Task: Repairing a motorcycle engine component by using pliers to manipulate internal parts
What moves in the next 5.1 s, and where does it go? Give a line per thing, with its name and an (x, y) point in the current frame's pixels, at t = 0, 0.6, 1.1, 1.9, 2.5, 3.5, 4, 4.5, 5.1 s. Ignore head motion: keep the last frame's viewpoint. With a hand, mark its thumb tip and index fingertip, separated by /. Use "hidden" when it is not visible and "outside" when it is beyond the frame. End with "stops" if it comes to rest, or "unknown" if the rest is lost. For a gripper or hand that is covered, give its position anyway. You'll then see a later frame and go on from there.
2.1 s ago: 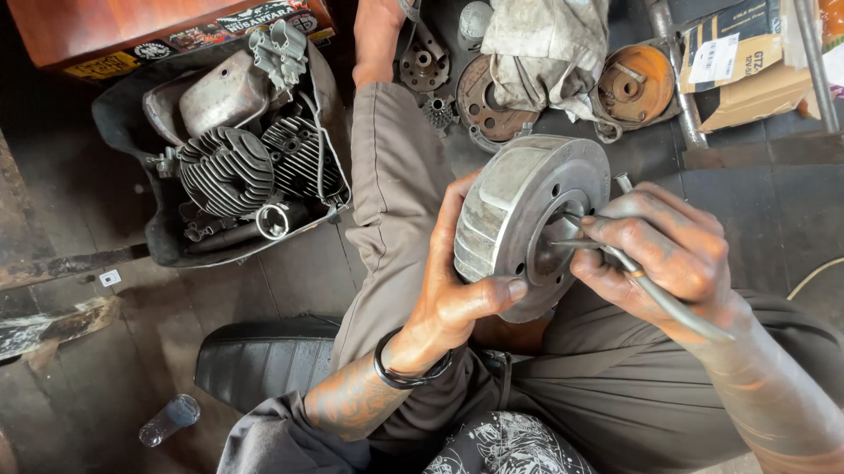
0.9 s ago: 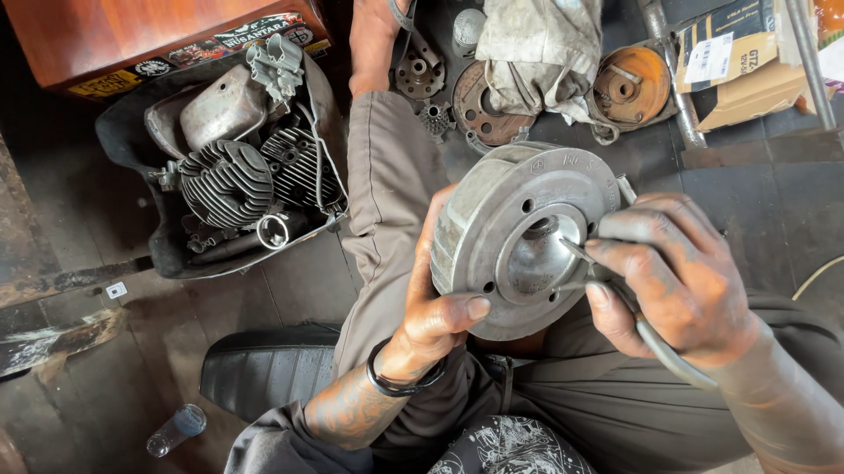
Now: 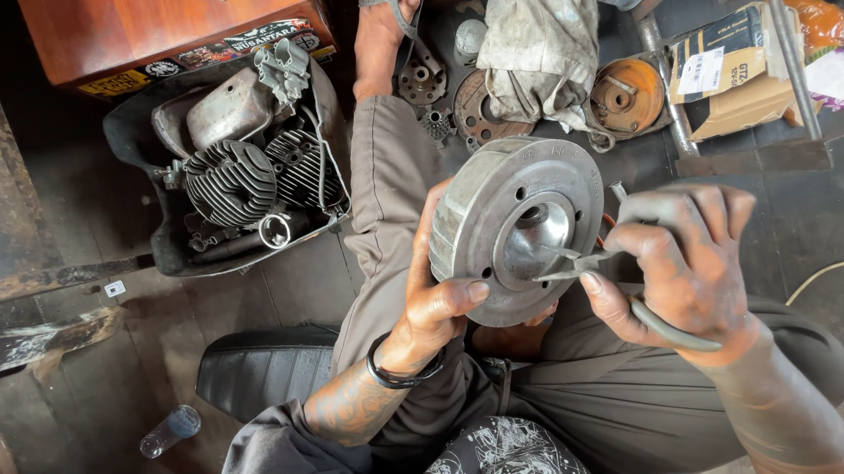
gray-handled long-nose pliers: (620, 274) (622, 262) (621, 259) (687, 236) (669, 221) (764, 171) (734, 206) (676, 231) (689, 179)
right hand: (586, 275)/(620, 242) (589, 257)/(597, 248) (583, 253)/(604, 241) (656, 227)/(655, 240) (689, 247)/(671, 223) (737, 217)/(770, 166) (790, 229)/(731, 159) (681, 226)/(650, 214) (667, 182)/(665, 170)

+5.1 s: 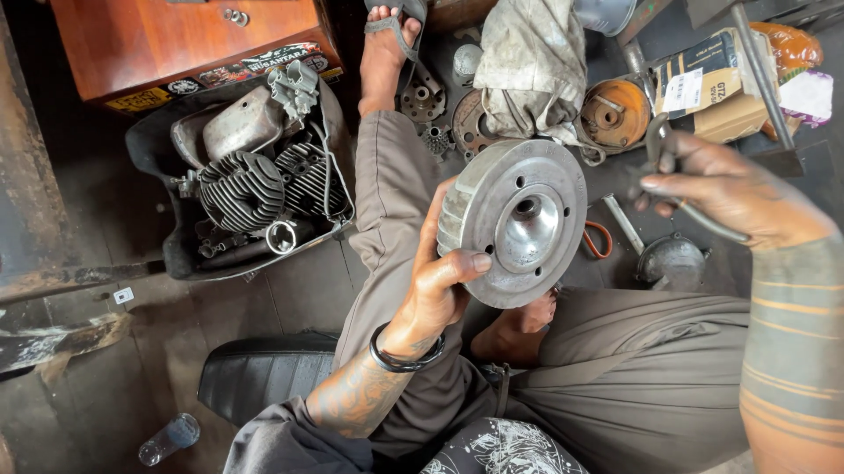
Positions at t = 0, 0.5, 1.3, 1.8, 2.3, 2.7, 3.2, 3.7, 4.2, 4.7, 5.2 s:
gray-handled long-nose pliers: (667, 182) (708, 139) (664, 245) (621, 240) (614, 224) (623, 226) (622, 226) (613, 234) (610, 227) (611, 237) (606, 230)
right hand: (647, 185)/(646, 174) (719, 193)/(731, 109) (622, 240)/(616, 215) (578, 236)/(591, 219) (586, 234)/(603, 209) (591, 231)/(599, 221) (592, 236)/(590, 224) (582, 258)/(574, 225) (588, 248)/(585, 198) (586, 266)/(590, 238) (580, 251)/(586, 242)

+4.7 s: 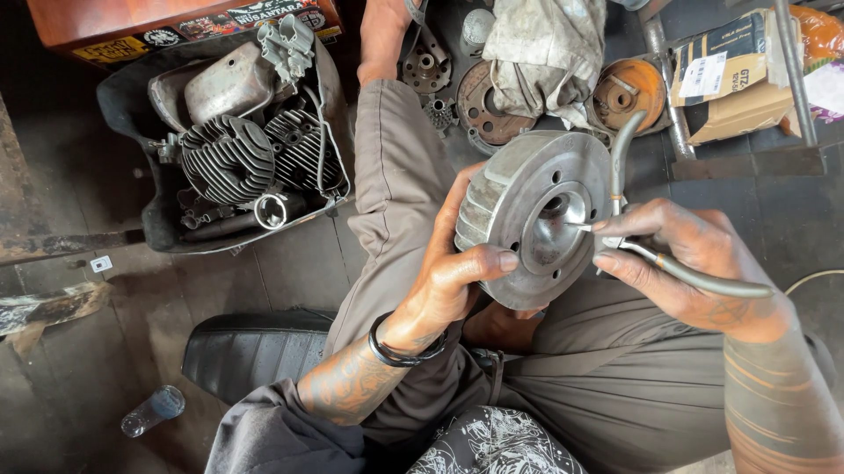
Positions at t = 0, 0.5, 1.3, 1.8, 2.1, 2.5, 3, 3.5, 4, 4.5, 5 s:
right hand: (601, 263)/(608, 234) (597, 247)/(604, 238) (588, 238)/(599, 238) (586, 241)/(598, 239) (591, 237)/(600, 234) (590, 239)/(601, 238) (594, 241)/(602, 235) (596, 239)/(607, 236) (591, 243)/(601, 240) (602, 232)/(615, 228) (595, 240)/(601, 234)

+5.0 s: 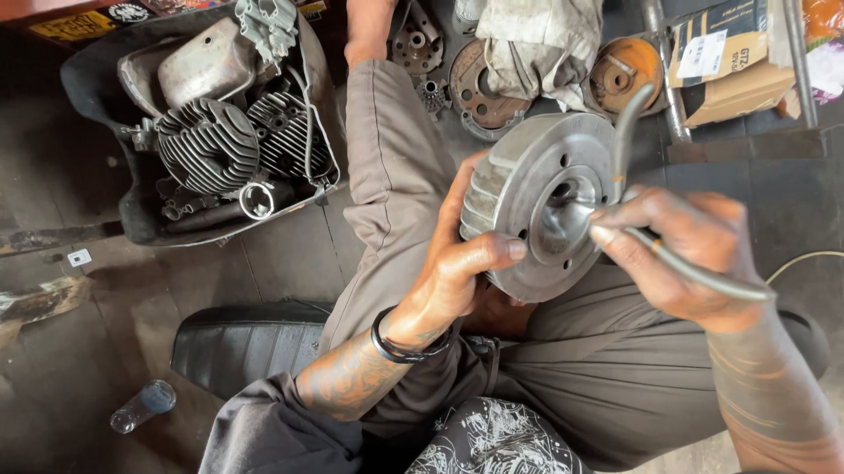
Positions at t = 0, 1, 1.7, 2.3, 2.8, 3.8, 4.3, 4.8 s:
round finned metal cylinder head: (542, 207) (549, 213) (492, 256) (447, 251) (438, 251) (448, 227) (454, 217) (450, 215)
gray-handled long-nose pliers: (633, 217) (634, 225) (598, 247) (543, 252) (551, 249) (545, 233) (555, 229) (559, 232)
left hand: (511, 246)/(516, 161) (527, 250)/(527, 170) (451, 302)/(463, 186) (431, 296)/(416, 193) (423, 290)/(390, 167) (426, 291)/(387, 160) (421, 266)/(408, 132) (430, 273)/(410, 145)
right hand: (601, 230)/(607, 224) (609, 240)/(610, 236) (571, 266)/(590, 237) (518, 259)/(541, 239) (515, 248)/(538, 232) (500, 229)/(534, 229) (515, 225)/(553, 227) (522, 221)/(564, 227)

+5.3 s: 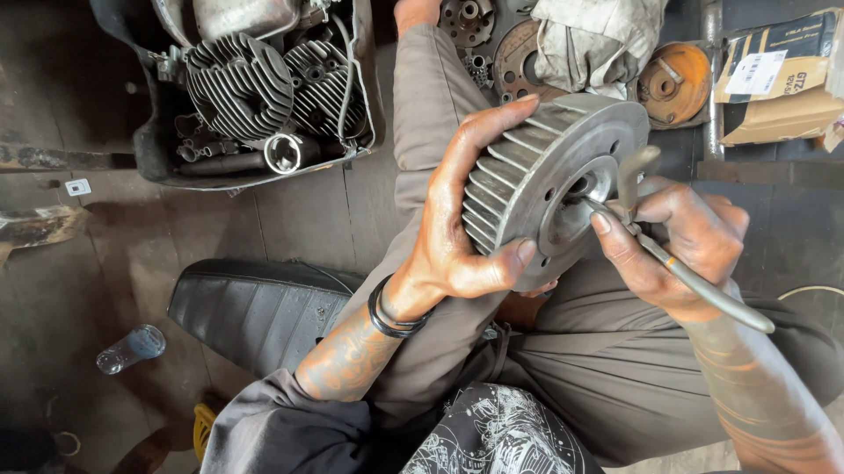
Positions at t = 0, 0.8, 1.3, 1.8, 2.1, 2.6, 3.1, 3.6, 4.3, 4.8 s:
gray-handled long-nose pliers: (641, 233) (648, 225) (653, 233) (653, 229) (650, 231) (646, 230) (649, 231) (640, 231) (645, 224) (658, 214)
left hand: (527, 246)/(523, 110) (520, 255)/(522, 118) (525, 245)/(519, 109) (520, 245)/(514, 111) (516, 238)/(511, 105) (517, 241)/(509, 110) (520, 238)/(509, 106) (516, 237)/(503, 105) (525, 238)/(495, 115) (527, 236)/(496, 113)
right hand: (600, 214)/(648, 229) (602, 215)/(639, 226) (607, 211)/(646, 226) (603, 210)/(645, 227) (603, 207)/(640, 223) (602, 208)/(638, 226) (604, 201)/(643, 224) (595, 214)/(637, 226) (601, 200)/(632, 211) (612, 188)/(647, 200)

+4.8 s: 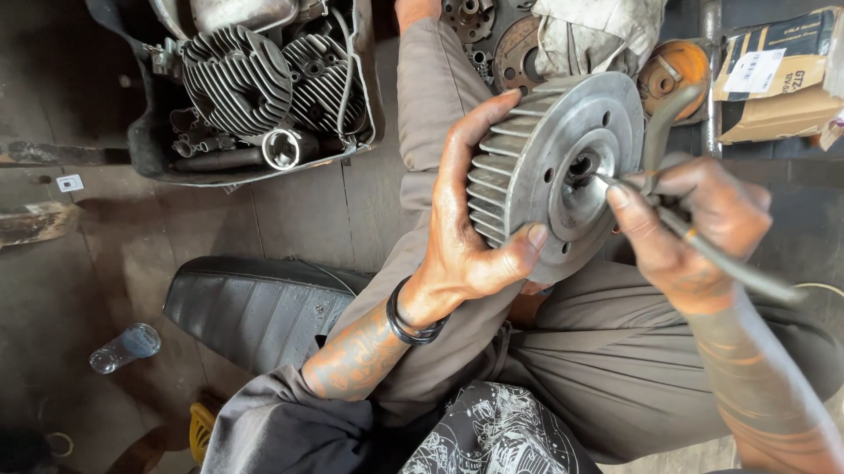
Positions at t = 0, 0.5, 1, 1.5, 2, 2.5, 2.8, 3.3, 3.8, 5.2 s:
gray-handled long-nose pliers: (663, 209) (653, 218) (662, 215) (678, 203) (680, 203) (669, 214) (675, 211) (677, 203) (676, 204) (668, 205)
left hand: (536, 230)/(504, 105) (528, 228)/(512, 95) (530, 232)/(514, 102) (532, 234)/(516, 103) (532, 230)/(520, 99) (534, 232)/(519, 102) (539, 237)/(525, 108) (531, 227)/(514, 101) (531, 225)/(513, 100) (536, 226)/(506, 103)
right hand: (617, 183)/(652, 195) (606, 200)/(659, 214) (612, 197)/(661, 209) (631, 185)/(661, 185) (626, 183)/(676, 190) (617, 191)/(666, 205) (619, 192)/(670, 197) (621, 183)/(671, 194) (621, 183)/(669, 193) (614, 178)/(665, 196)

